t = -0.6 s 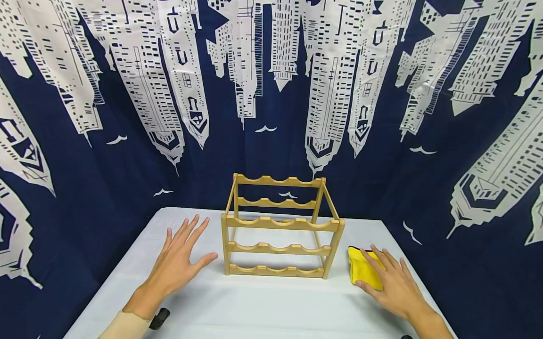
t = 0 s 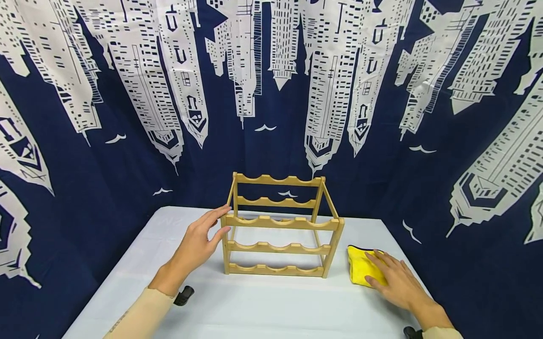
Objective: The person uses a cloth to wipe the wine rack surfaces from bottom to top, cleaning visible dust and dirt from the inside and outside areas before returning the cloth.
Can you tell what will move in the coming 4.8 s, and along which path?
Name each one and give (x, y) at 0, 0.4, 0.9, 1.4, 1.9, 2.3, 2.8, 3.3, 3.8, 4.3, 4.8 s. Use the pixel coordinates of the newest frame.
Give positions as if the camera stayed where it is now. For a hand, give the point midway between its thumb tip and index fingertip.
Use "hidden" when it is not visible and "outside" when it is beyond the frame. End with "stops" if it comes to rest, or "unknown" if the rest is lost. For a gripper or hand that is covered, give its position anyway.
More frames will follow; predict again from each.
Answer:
yellow cleaning cloth: (363, 266) (362, 266) (361, 268) (356, 276) (341, 276) (312, 277) (279, 276) (251, 276) (238, 275) (238, 279) (247, 277)
right hand: (371, 266) (371, 265) (369, 268) (360, 270) (345, 272) (317, 273) (281, 270) (256, 265) (241, 263) (239, 271) (250, 273)

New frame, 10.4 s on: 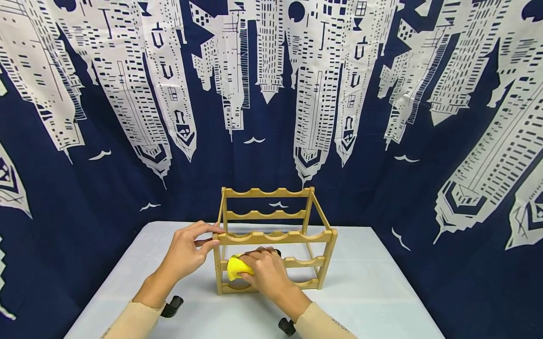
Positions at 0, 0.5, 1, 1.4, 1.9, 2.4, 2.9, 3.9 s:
yellow cleaning cloth: (240, 268) (249, 267) (260, 266) (265, 265) (265, 262) (270, 265) (266, 263) (289, 261)
right hand: (244, 266) (250, 263) (262, 261) (270, 264) (272, 258) (272, 260) (259, 262) (291, 262)

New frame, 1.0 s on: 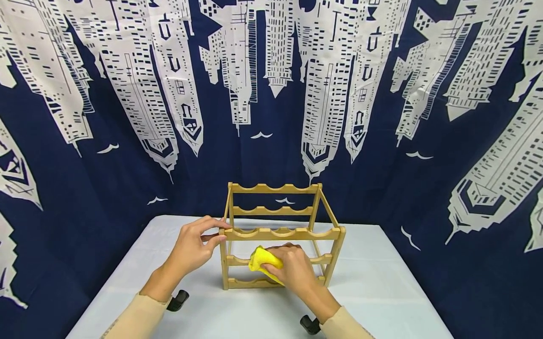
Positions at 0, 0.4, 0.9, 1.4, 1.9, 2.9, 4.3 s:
yellow cleaning cloth: (266, 263) (271, 262) (271, 259) (276, 262) (272, 260) (295, 259) (287, 259)
right hand: (268, 258) (276, 261) (278, 255) (278, 257) (265, 259) (298, 260) (283, 258)

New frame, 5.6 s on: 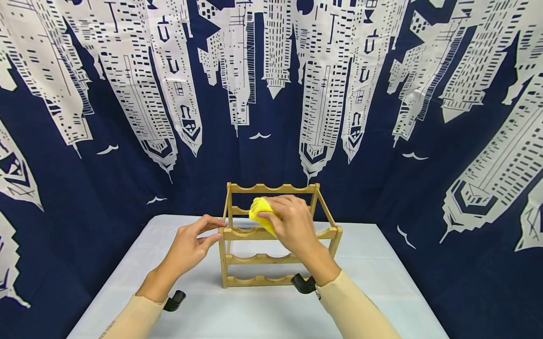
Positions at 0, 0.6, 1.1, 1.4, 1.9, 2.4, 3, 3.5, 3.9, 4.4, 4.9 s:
yellow cleaning cloth: (264, 214) (234, 235) (238, 234) (251, 236) (280, 235) (294, 235) (320, 233) (340, 235) (342, 247) (333, 275) (332, 289)
right hand: (265, 209) (231, 228) (235, 235) (249, 238) (278, 235) (293, 236) (317, 236) (344, 228) (350, 230) (335, 262) (332, 275)

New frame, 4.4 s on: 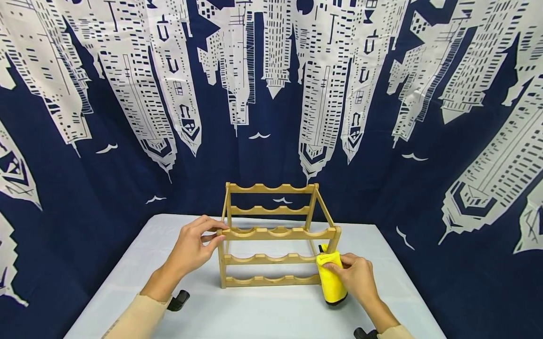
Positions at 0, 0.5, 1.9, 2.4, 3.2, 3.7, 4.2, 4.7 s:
yellow cleaning cloth: (332, 276) (331, 290) (356, 279) (357, 283) (340, 282) (327, 284) (294, 294) (281, 301)
wooden wine rack: (275, 235) (275, 236) (274, 235) (267, 240) (262, 243) stops
left hand: (231, 233) (234, 232) (338, 234) (327, 245) (300, 256) (279, 260) (282, 266) (282, 267)
right hand: (334, 262) (331, 276) (362, 264) (363, 267) (346, 268) (331, 272) (296, 279) (280, 282)

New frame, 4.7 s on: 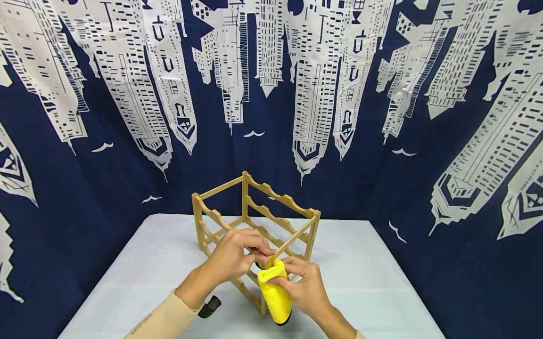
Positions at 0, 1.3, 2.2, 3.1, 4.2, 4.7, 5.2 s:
yellow cleaning cloth: (276, 292) (275, 311) (287, 294) (281, 279) (286, 290) (285, 291) (263, 296)
wooden wine rack: (256, 236) (256, 236) (257, 237) (270, 237) (275, 234) stops
left hand: (277, 258) (279, 260) (274, 263) (259, 258) (257, 255) stops
right hand: (275, 274) (274, 303) (285, 287) (286, 272) (285, 294) (283, 295) (258, 298)

